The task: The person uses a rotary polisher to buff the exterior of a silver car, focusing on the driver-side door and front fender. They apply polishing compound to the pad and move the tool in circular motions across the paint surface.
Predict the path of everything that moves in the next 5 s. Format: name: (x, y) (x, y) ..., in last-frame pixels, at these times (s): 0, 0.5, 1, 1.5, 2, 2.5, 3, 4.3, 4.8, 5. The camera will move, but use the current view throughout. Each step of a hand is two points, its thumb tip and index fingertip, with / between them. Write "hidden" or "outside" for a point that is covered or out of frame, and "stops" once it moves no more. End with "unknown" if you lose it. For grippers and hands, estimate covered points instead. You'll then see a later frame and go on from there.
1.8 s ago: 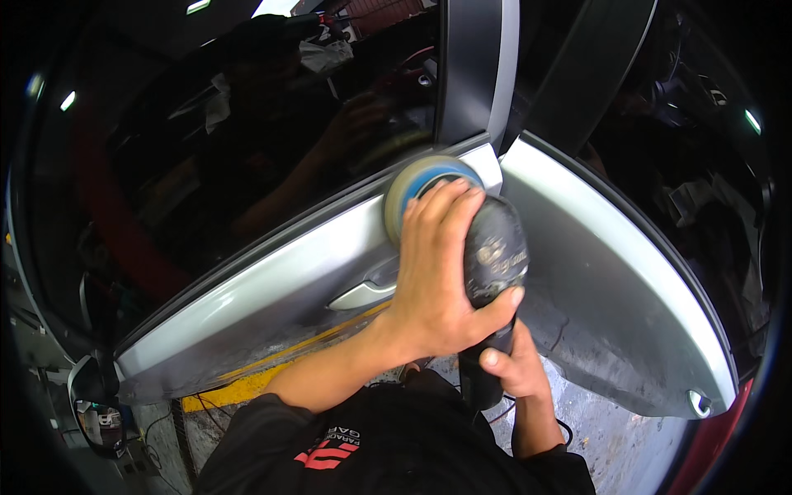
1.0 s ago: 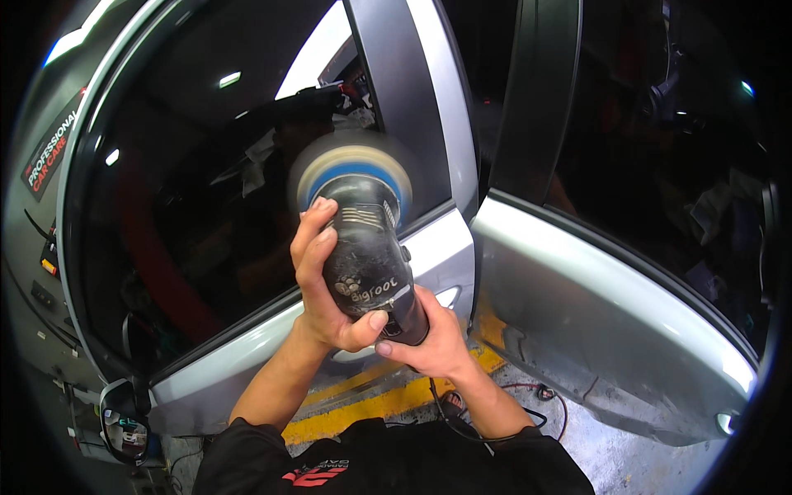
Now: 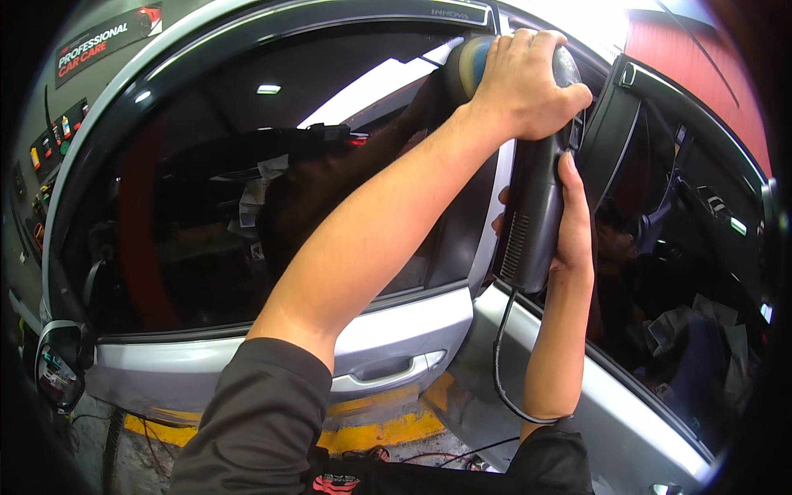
black rotary polisher: (538, 158) (517, 217) (478, 283) (429, 331) (435, 229) (468, 151) (337, 171) (98, 291) (111, 287) (96, 304)
left hand: (580, 95)/(556, 42) (561, 163)/(555, 97) (514, 267)/(542, 205) (455, 351)/(492, 299) (475, 188)/(485, 105) (518, 79)/(498, 20) (364, 91)/(348, 10) (74, 284)/(64, 227) (89, 269)/(69, 222) (81, 289)/(59, 257)
right hand: (568, 155)/(513, 174) (546, 230)/(491, 230) (483, 318)/(437, 300) (416, 382)/(381, 351) (445, 266)/(404, 254) (500, 155)/(437, 181) (358, 196)/(342, 214) (115, 343)/(142, 293) (124, 337)/(156, 292) (112, 352)/(134, 304)

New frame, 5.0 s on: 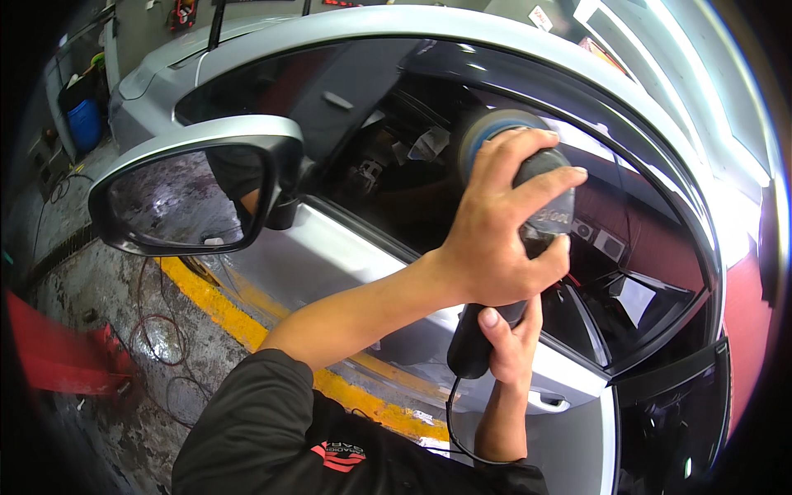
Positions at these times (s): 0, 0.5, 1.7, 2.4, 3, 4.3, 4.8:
black rotary polisher: (514, 247) (424, 216) (369, 252) (474, 312) (483, 309) (585, 366) (509, 261)
left hand: (551, 236)/(579, 180) (423, 208)/(426, 137) (362, 257)/(337, 199) (479, 346)/(474, 293) (497, 341)/(501, 287) (603, 384)/(625, 373) (505, 212)/(503, 144)
right hand: (485, 313)/(505, 264) (399, 295)/(441, 226) (388, 340)/(417, 263) (459, 382)/(489, 326) (459, 380)/(490, 326) (518, 398)/(534, 381) (469, 361)/(523, 296)

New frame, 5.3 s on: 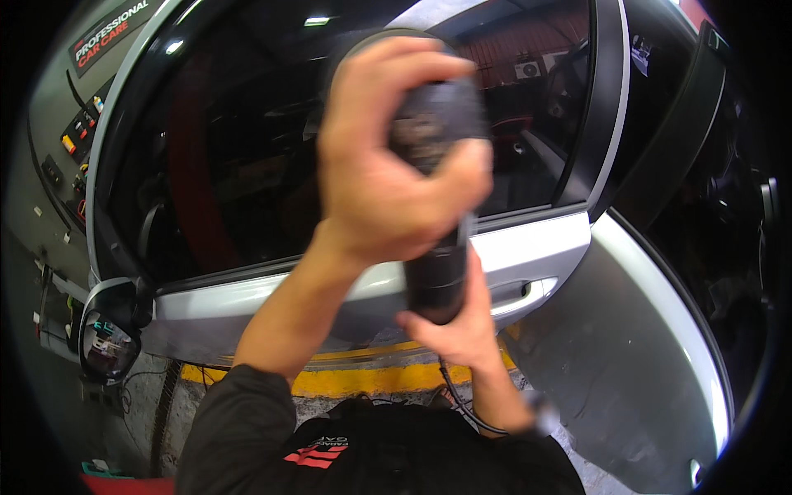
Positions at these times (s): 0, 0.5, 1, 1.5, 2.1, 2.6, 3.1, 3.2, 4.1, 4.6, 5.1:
black rotary polisher: (436, 179) (503, 147) (232, 208) (300, 12) (604, 1) outside outside outside outside outside outside
left hand: (456, 150)/(444, 70) (556, 54)/(539, 2) (169, 212)/(149, 171) outside unknown
right hand: (401, 316)/(445, 233) (451, 267)/(491, 191) (335, 299)/(311, 201) (369, 142)/(382, 24) (633, 34)/(610, 14) (617, 2)/outside (273, 103)/outside (354, 143)/outside (564, 127)/(567, 11) (600, 125)/(628, 16) (663, 122)/(636, 25)

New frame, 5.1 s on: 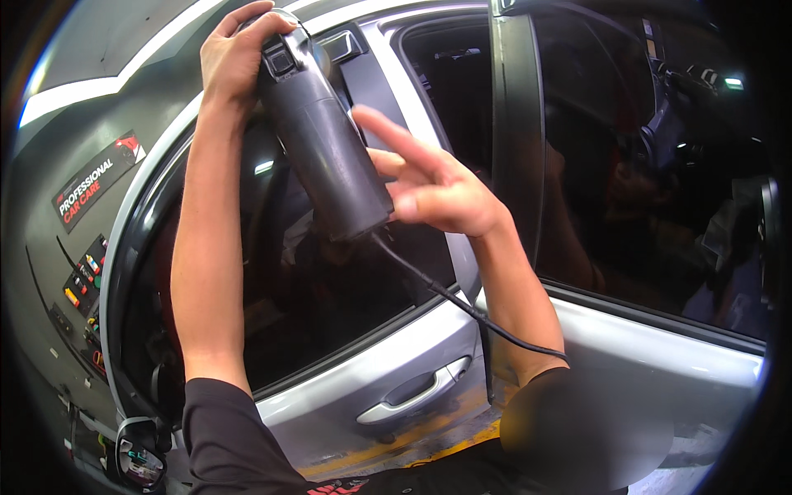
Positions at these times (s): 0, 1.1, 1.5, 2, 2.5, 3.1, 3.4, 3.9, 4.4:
black rotary polisher: (312, 126) (358, 94) (338, 78) (312, 95) (350, 70) (174, 237) (210, 174) (207, 176) (138, 324)
left hand: (280, 24)/(271, 7) (342, 0)/outside outside outside outside (124, 146)/(128, 128) (180, 80)/(186, 72) (185, 87)/(193, 77) (102, 270)/(93, 254)
right hand: (384, 217)/(351, 120) (378, 174)/(396, 98) (349, 153)/(383, 78) (323, 155)/(363, 73) (328, 154)/(367, 72) (160, 339)/(181, 211) (171, 291)/(222, 157) (189, 311)/(229, 171) (185, 396)/(156, 308)

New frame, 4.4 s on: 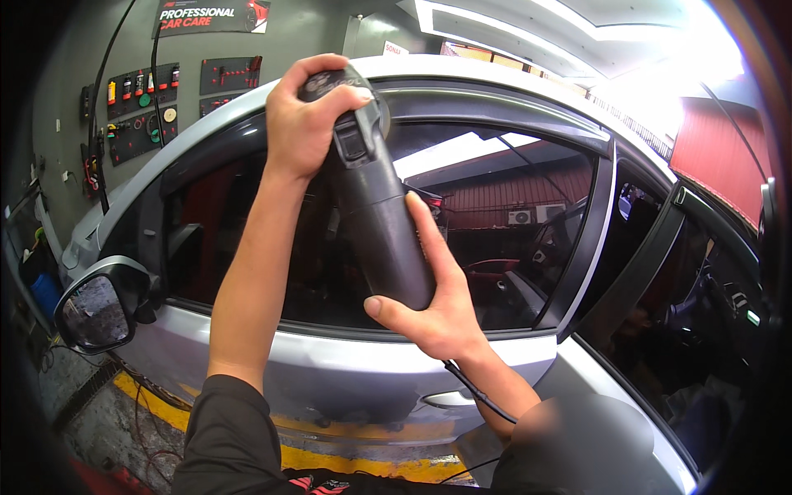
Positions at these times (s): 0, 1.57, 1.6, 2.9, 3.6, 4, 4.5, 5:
black rotary polisher: (371, 186) (327, 209) (333, 208) (358, 196) (253, 213) (192, 232) (198, 230) (207, 219)
left hand: (365, 91)/(349, 64) (322, 127)/(306, 95) (327, 123)/(311, 93) (378, 122)/(360, 86) (247, 165)/(227, 136) (173, 213)/(156, 195) (176, 212)/(155, 195) (179, 177)/(163, 160)
right hand: (376, 304)/(417, 193) (377, 344)/(369, 238) (390, 344)/(374, 241) (340, 301)/(405, 199) (256, 318)/(309, 224) (228, 329)/(248, 242) (221, 330)/(268, 246) (244, 342)/(288, 234)

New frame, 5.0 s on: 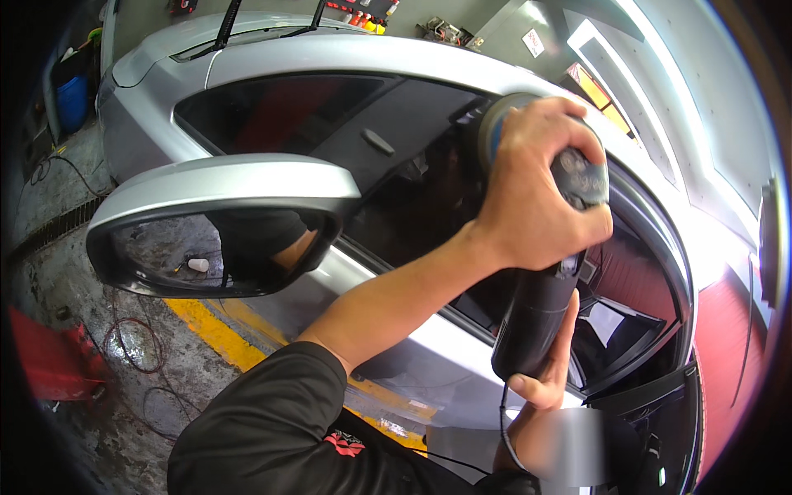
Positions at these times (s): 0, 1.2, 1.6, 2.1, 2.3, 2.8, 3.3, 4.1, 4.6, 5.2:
black rotary polisher: (554, 247) (601, 283) (575, 271) (499, 235) (487, 229) (556, 264) (523, 232) (498, 205) (455, 209) (493, 268)
left hand: (594, 205)/(591, 160) (641, 245)/(640, 212) (612, 222)/(603, 186) (529, 169)/(491, 117) (514, 176)/(475, 124) (583, 249)/(578, 218) (548, 223)/(542, 186) (493, 211)/(498, 172) (487, 279)/(492, 224) (517, 328)/(532, 296)
right hand: (518, 380)/(570, 288) (543, 356)/(601, 333) (526, 355)/(574, 329) (486, 340)/(499, 306) (473, 333)/(484, 301) (508, 356)/(550, 270) (500, 325)/(538, 244) (506, 328)/(545, 229) (483, 334)/(509, 234) (484, 377)/(523, 299)

